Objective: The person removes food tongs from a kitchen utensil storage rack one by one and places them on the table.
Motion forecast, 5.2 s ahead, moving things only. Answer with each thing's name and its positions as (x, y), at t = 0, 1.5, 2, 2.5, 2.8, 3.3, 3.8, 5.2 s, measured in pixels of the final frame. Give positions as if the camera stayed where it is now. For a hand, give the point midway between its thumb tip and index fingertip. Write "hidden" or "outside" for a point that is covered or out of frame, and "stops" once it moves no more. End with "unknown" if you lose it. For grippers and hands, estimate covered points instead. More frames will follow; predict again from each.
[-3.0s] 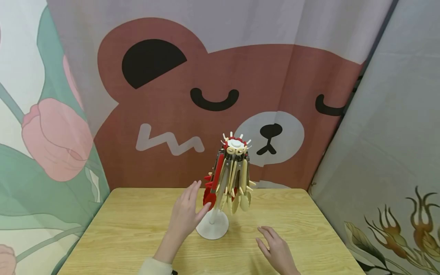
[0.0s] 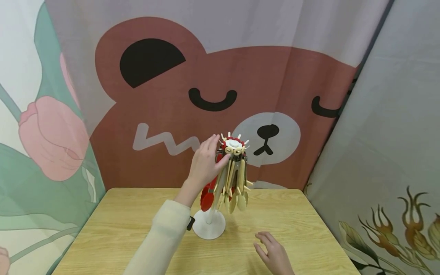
right hand: (257, 241) (256, 244) (255, 244) (256, 245) (256, 246) (256, 246) (256, 246) (255, 227)

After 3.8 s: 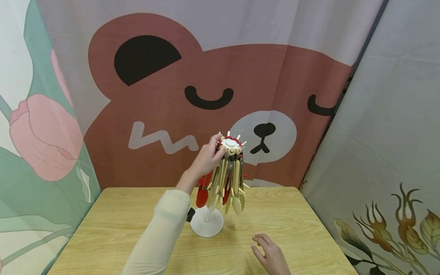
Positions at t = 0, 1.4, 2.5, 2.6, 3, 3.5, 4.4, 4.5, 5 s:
right hand: (253, 244) (252, 225) (251, 206) (250, 204) (248, 195) (245, 187) (240, 181) stops

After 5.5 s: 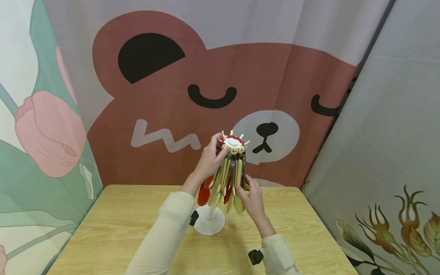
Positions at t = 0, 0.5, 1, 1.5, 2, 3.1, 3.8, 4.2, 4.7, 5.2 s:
beige silicone and steel tongs: (239, 177) (240, 177) (241, 177) (242, 176) (245, 174) (258, 182) (261, 193) (261, 199) (260, 205) (259, 213)
right hand: (242, 181) (242, 181) (243, 180) (244, 179) (248, 178) (258, 185) (262, 193) (262, 198) (262, 204) (259, 211)

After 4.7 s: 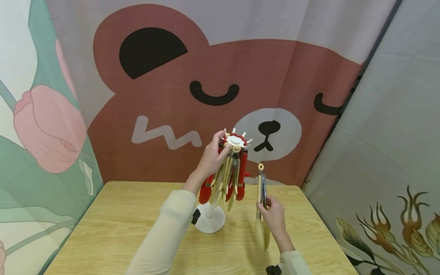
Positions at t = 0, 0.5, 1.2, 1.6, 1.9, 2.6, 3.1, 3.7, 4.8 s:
beige silicone and steel tongs: (262, 204) (260, 212) (256, 222) (255, 226) (251, 229) (248, 233) (245, 234) (244, 237) (239, 239)
right hand: (263, 203) (260, 210) (255, 221) (252, 225) (249, 227) (246, 230) (245, 230) (243, 231) (239, 233)

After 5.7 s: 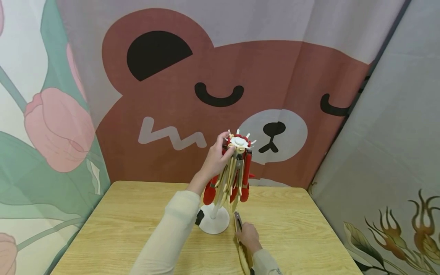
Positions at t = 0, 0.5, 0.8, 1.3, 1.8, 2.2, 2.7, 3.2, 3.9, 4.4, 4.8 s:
right hand: (241, 235) (241, 236) (241, 237) (241, 234) (248, 217) (250, 208) (252, 194) (253, 183) (250, 175) (248, 172) (246, 170)

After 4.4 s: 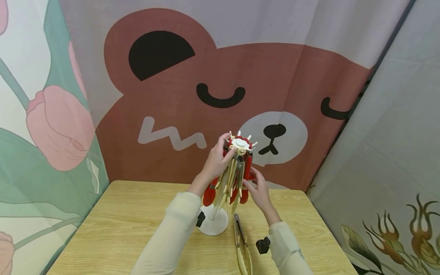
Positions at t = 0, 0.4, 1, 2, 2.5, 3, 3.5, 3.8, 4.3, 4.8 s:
red silicone and steel tongs: (247, 172) (247, 171) (247, 171) (247, 171) (248, 170) (250, 170) (252, 169) (253, 168) (256, 170) (258, 174)
right hand: (248, 173) (247, 172) (247, 171) (246, 170) (247, 169) (249, 168) (251, 167) (252, 168) (254, 169) (258, 172)

